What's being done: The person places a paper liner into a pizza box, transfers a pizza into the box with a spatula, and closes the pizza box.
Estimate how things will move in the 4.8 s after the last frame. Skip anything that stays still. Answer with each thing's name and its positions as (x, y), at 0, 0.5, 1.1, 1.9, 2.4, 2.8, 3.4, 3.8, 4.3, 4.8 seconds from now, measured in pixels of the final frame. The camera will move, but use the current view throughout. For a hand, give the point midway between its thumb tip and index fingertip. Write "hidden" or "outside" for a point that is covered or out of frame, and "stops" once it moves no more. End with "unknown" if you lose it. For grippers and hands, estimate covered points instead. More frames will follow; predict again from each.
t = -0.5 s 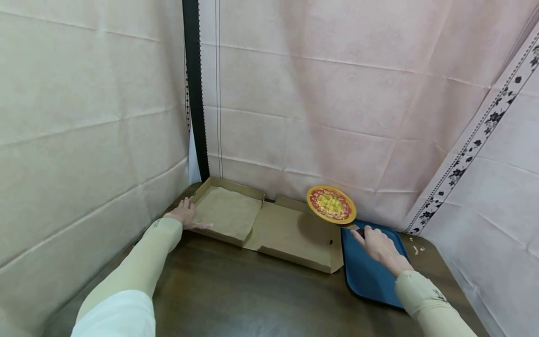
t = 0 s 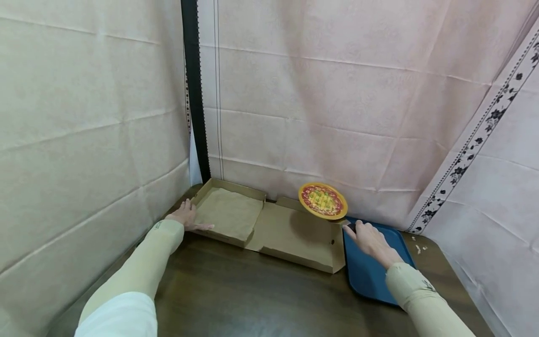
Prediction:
toy pizza: (323, 200) (313, 199) (303, 197) (285, 194) (273, 194) (263, 195) (249, 195) (243, 196) (237, 197) (232, 202)
metal spatula with black handle: (342, 222) (333, 218) (324, 215) (306, 214) (295, 213) (283, 213) (269, 212) (263, 212) (257, 214) (253, 216)
right hand: (348, 232) (338, 228) (329, 225) (311, 222) (298, 219) (286, 218) (271, 220) (266, 218) (259, 220) (254, 222)

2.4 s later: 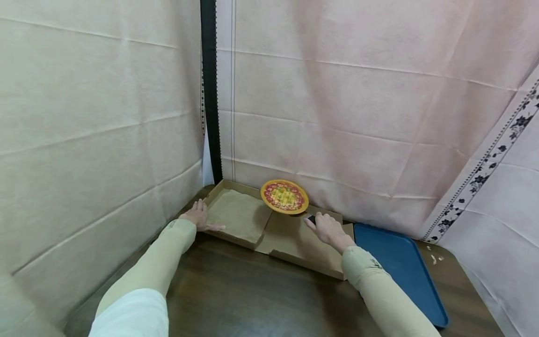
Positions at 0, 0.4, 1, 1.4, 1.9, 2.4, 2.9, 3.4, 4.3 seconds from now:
toy pizza: (284, 197) (274, 198) (260, 197) (254, 198) (248, 199) (243, 203) (239, 205) stops
metal spatula with black handle: (306, 216) (294, 216) (280, 215) (274, 215) (268, 216) (264, 218) (259, 219) (256, 220) (262, 207)
right hand: (309, 223) (297, 221) (282, 223) (276, 221) (270, 223) (265, 224) (262, 226) (258, 228) (264, 213)

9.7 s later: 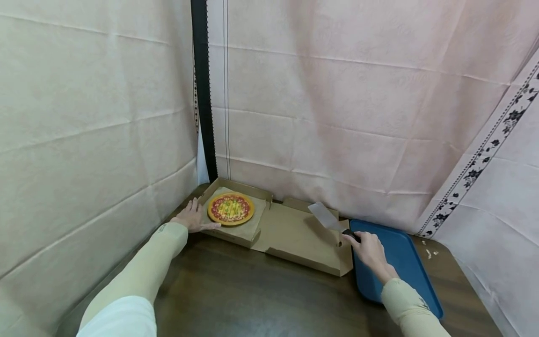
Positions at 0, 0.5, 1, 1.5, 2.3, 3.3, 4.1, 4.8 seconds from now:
metal spatula with black handle: (340, 227) (360, 226) (382, 240) (403, 249) (418, 262) (413, 255) (413, 255) (422, 268)
right hand: (345, 237) (363, 246) (381, 252) (400, 263) (413, 273) (414, 276) (416, 282) unknown

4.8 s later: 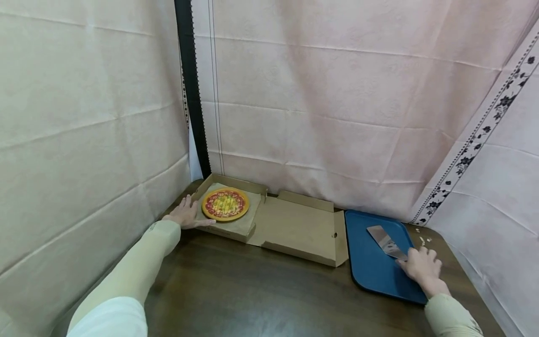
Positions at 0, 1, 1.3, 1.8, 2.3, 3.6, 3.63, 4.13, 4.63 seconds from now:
toy pizza: (225, 204) (225, 204) (225, 204) (225, 204) (225, 204) (253, 216) (254, 216) (268, 224) (275, 231)
cardboard pizza box: (259, 220) (259, 221) (259, 218) (257, 205) (250, 199) (278, 209) (279, 209) (295, 214) (304, 218)

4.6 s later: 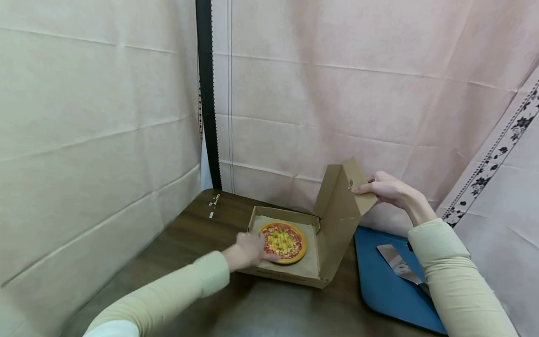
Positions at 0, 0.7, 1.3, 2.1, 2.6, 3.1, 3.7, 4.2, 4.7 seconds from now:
toy pizza: (282, 242) (280, 240) (283, 240) (290, 244) (289, 245) (287, 245) (290, 248) (294, 249) (300, 252)
left hand: (267, 245) (251, 231) (252, 234) (263, 252) (269, 264) (267, 249) (259, 235) (264, 247) (276, 258)
right hand: (352, 194) (356, 190) (354, 186) (353, 180) (342, 175) (334, 171) (334, 173) (329, 168) (329, 170)

